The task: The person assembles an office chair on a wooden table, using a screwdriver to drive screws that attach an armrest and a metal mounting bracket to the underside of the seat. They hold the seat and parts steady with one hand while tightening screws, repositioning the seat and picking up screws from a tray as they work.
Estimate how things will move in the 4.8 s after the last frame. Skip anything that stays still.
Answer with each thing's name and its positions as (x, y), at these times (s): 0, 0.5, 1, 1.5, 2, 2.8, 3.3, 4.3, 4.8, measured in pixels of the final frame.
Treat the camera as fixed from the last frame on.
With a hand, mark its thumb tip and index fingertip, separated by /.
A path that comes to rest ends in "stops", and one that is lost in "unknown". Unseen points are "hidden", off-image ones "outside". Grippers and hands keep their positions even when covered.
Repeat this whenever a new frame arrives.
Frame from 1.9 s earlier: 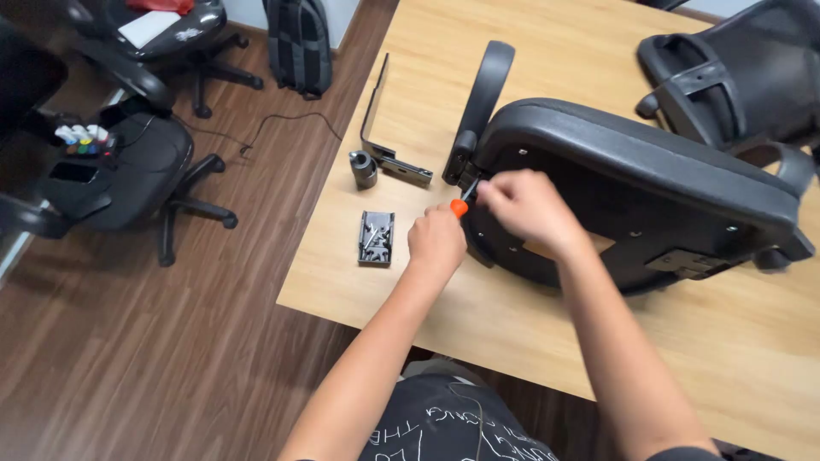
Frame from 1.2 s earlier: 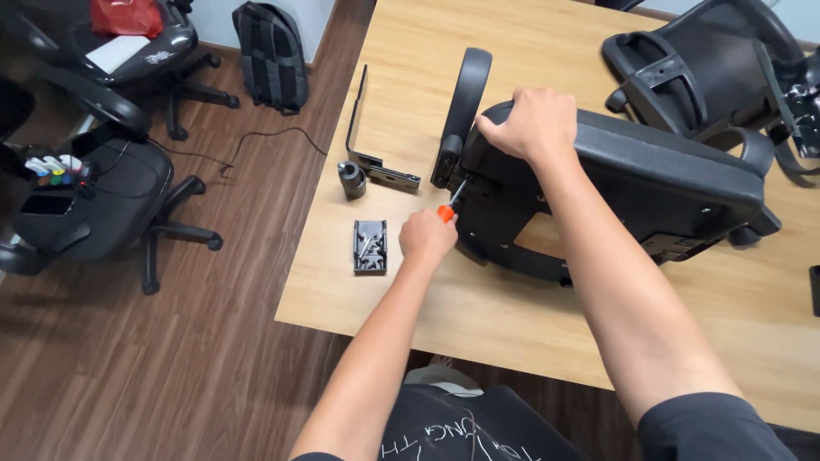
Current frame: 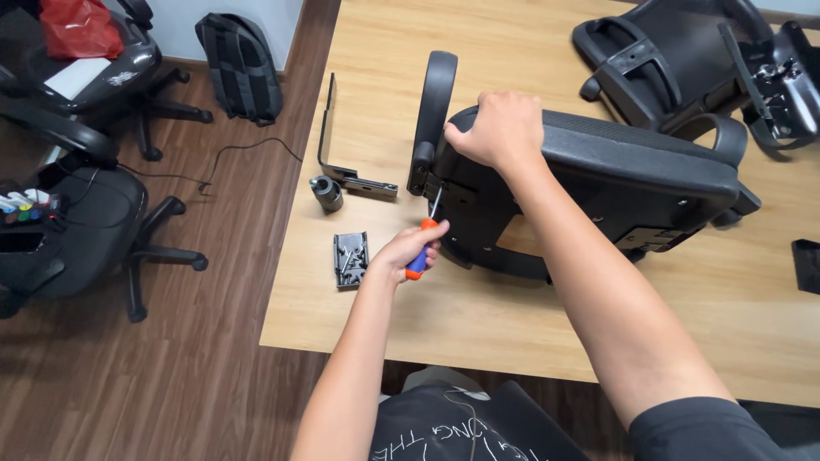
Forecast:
left hand: (445, 222)/(435, 234) (432, 212)/(435, 226) (430, 236)/(411, 231) (431, 241)/(410, 232) (434, 242)/(409, 233) (428, 229)/(414, 228) (419, 224)/(421, 230) (430, 234)/(412, 231) (428, 236)/(412, 235)

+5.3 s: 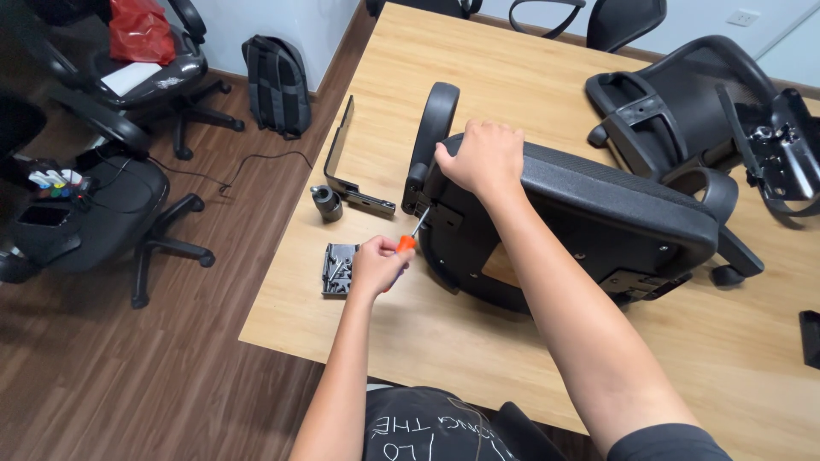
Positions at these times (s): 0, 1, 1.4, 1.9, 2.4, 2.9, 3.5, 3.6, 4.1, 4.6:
orange and blue screwdriver: (406, 243) (400, 245) (410, 247) (398, 245) (414, 217) (407, 219) (328, 263) (328, 268) (376, 255) (399, 256)
small dark screw: hidden (426, 210) (426, 210) (425, 209) (424, 208) (420, 208) (340, 261) (341, 265) hidden hidden
left hand: (412, 253)/(400, 252) (406, 254)/(395, 238) (424, 247)/(410, 235) (417, 242)/(404, 248) (431, 211)/(422, 205) (425, 209)/(417, 212) (339, 259)/(331, 259) (339, 265)/(331, 264) (380, 242)/(378, 241) (412, 252)/(413, 234)

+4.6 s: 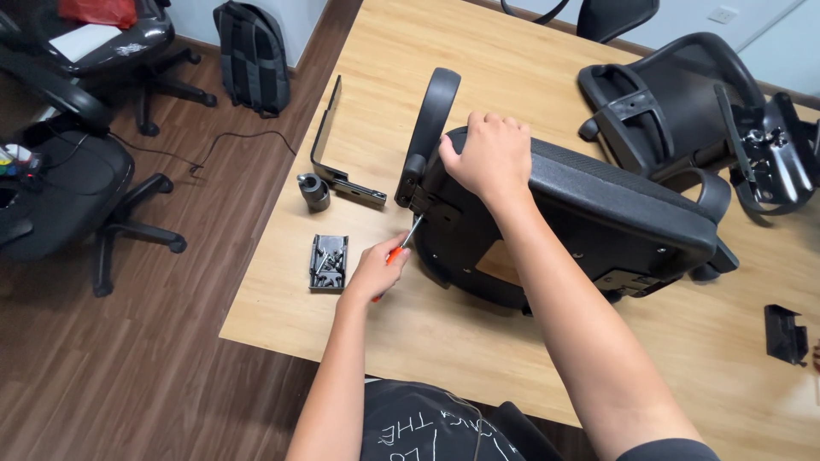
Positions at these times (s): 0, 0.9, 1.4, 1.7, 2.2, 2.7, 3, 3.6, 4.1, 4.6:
left hand: (408, 250)/(409, 230) (404, 250)/(404, 230) (411, 249)/(408, 230) (408, 243)/(409, 229) (409, 246)/(400, 259) (409, 258)/(406, 260) (401, 255)/(394, 249) (415, 244)/(411, 260) (408, 253)/(388, 254) (416, 259)/(406, 261)

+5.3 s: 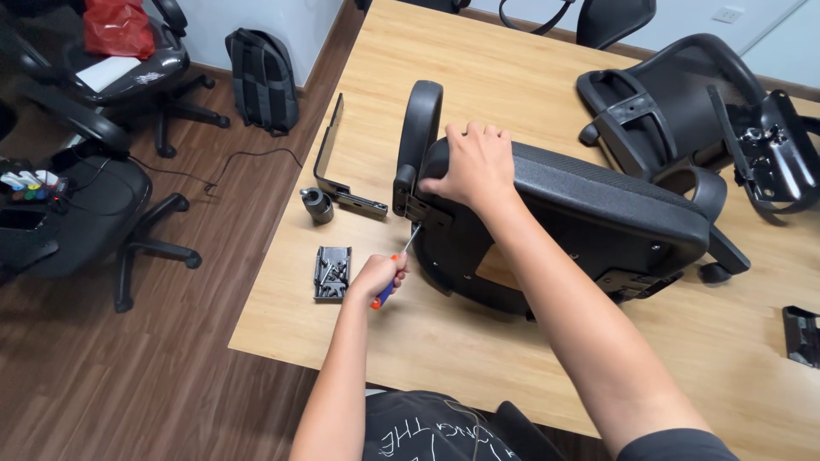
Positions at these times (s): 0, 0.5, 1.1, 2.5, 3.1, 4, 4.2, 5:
orange and blue screwdriver: (397, 261) (400, 256) (405, 266) (404, 207) (422, 190) (431, 250) (428, 264) (423, 268)
black chair seat with armrests: (561, 228) (564, 226) (563, 226) (562, 229) (551, 229) (543, 230) (545, 233) (540, 227)
left hand: (406, 257)/(403, 274) (405, 255)/(404, 271) (412, 252)/(409, 266) (401, 192)/(413, 197) (421, 185)/(433, 184) (452, 198)/(455, 158) (460, 202)/(463, 157) (457, 194)/(460, 162)
right hand: (424, 179)/(462, 146) (438, 213)/(442, 141) (433, 175)/(439, 152) (438, 187)/(442, 151) (412, 199)/(430, 185) (425, 258)/(425, 251) (427, 266)/(420, 275) (422, 267)/(411, 270)

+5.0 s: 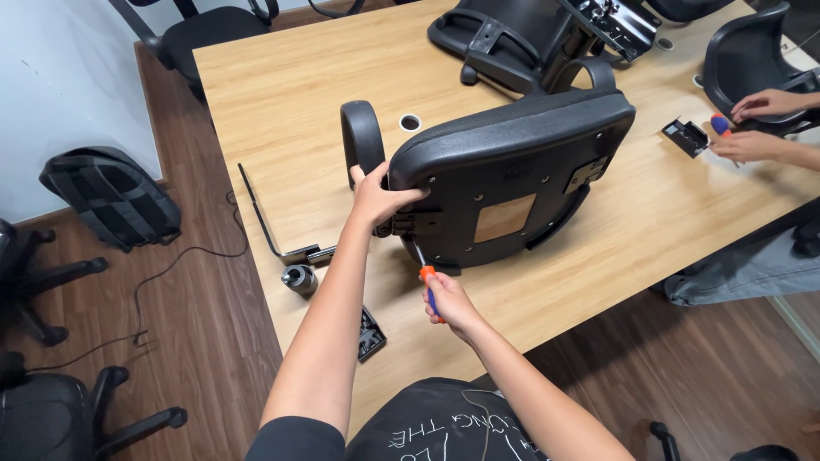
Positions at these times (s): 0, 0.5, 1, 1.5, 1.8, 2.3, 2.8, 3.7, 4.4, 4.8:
right hand: (428, 273)/(418, 282) (427, 274)/(417, 282) (435, 270)/(414, 277) (412, 276)/(411, 276) (420, 265)/(408, 276) (426, 263)/(405, 272) (427, 255)/(414, 267) (414, 271)/(408, 271) (410, 289)/(408, 285) (419, 271)/(407, 280)

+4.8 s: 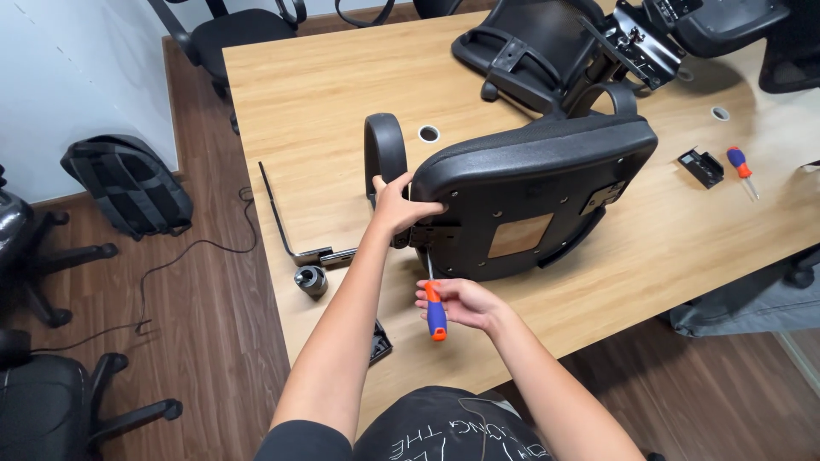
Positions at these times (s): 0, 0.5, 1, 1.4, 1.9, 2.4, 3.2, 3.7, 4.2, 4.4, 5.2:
orange and blue screwdriver: (433, 293) (439, 295) (439, 290) (442, 289) (442, 296) (442, 295) (448, 264) (444, 261) (444, 273) (427, 293) (389, 324)
small dark screw: hidden hidden hidden hidden (427, 251) (427, 251) (427, 254) (425, 254) (422, 268) (404, 294) hidden
right hand: (435, 277)/(421, 285) (430, 277)/(422, 294) (427, 298)/(433, 299) (445, 285)/(427, 286) (442, 286)/(434, 294) (432, 298)/(428, 287) (427, 258)/(433, 252) (420, 249)/(434, 259) (423, 270)/(431, 272) (407, 296)/(414, 295) (378, 329)/(383, 327)

